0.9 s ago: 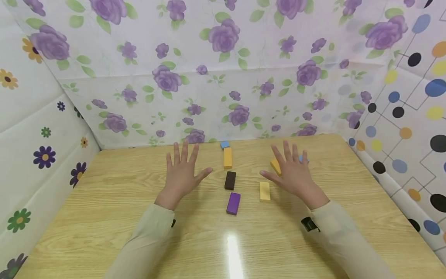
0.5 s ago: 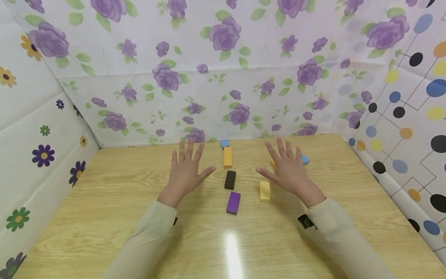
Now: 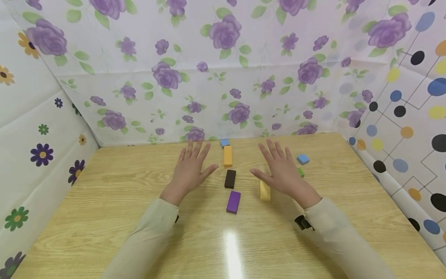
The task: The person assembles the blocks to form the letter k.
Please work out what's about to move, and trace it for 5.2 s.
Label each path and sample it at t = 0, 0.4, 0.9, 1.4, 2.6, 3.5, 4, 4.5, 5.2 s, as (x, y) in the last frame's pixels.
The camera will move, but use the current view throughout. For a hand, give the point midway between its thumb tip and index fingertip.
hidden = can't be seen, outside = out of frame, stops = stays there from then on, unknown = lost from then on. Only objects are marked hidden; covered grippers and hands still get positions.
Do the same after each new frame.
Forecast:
left hand: (211, 154) (213, 158) (216, 163) (220, 173) (227, 176) stops
right hand: (253, 157) (246, 162) (240, 174) (237, 186) (233, 199) (234, 200) (233, 200) stops

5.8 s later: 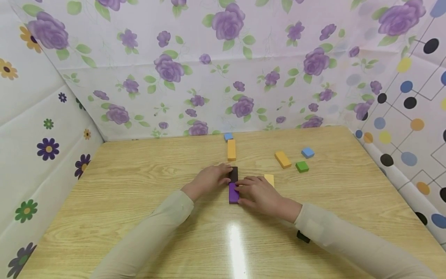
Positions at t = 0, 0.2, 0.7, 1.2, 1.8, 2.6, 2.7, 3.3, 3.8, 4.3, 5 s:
right hand: (234, 194) (233, 194) (233, 194) (233, 193) (234, 191) (238, 167) (239, 165) (237, 151) (232, 140) (230, 140) (229, 146)

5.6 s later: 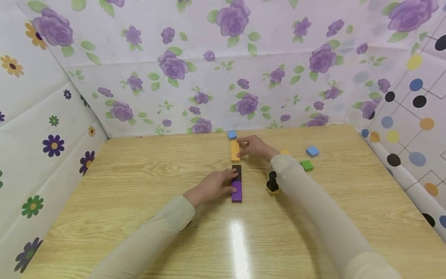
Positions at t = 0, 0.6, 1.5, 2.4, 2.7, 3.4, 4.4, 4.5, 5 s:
right hand: (234, 147) (235, 150) (235, 151) (236, 129) (233, 129) (229, 133) (233, 137) stops

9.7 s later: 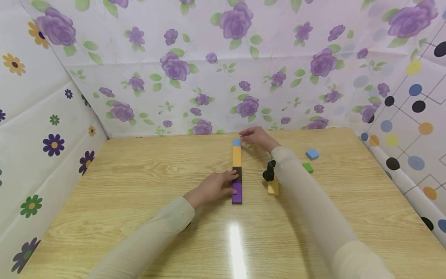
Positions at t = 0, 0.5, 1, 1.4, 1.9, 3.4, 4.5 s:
pale yellow rectangular block: (273, 187) (273, 187) (273, 187) (273, 187) (273, 187) (266, 186) (259, 179)
right hand: (237, 137) (241, 135) (249, 142) (258, 150) (266, 168) (265, 181) (260, 178)

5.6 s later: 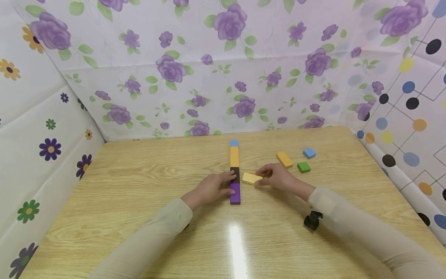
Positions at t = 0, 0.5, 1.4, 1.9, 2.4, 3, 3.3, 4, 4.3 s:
right hand: (253, 178) (251, 179) (250, 182) (250, 182) (251, 180) (263, 165) (271, 157) (281, 154) (280, 156)

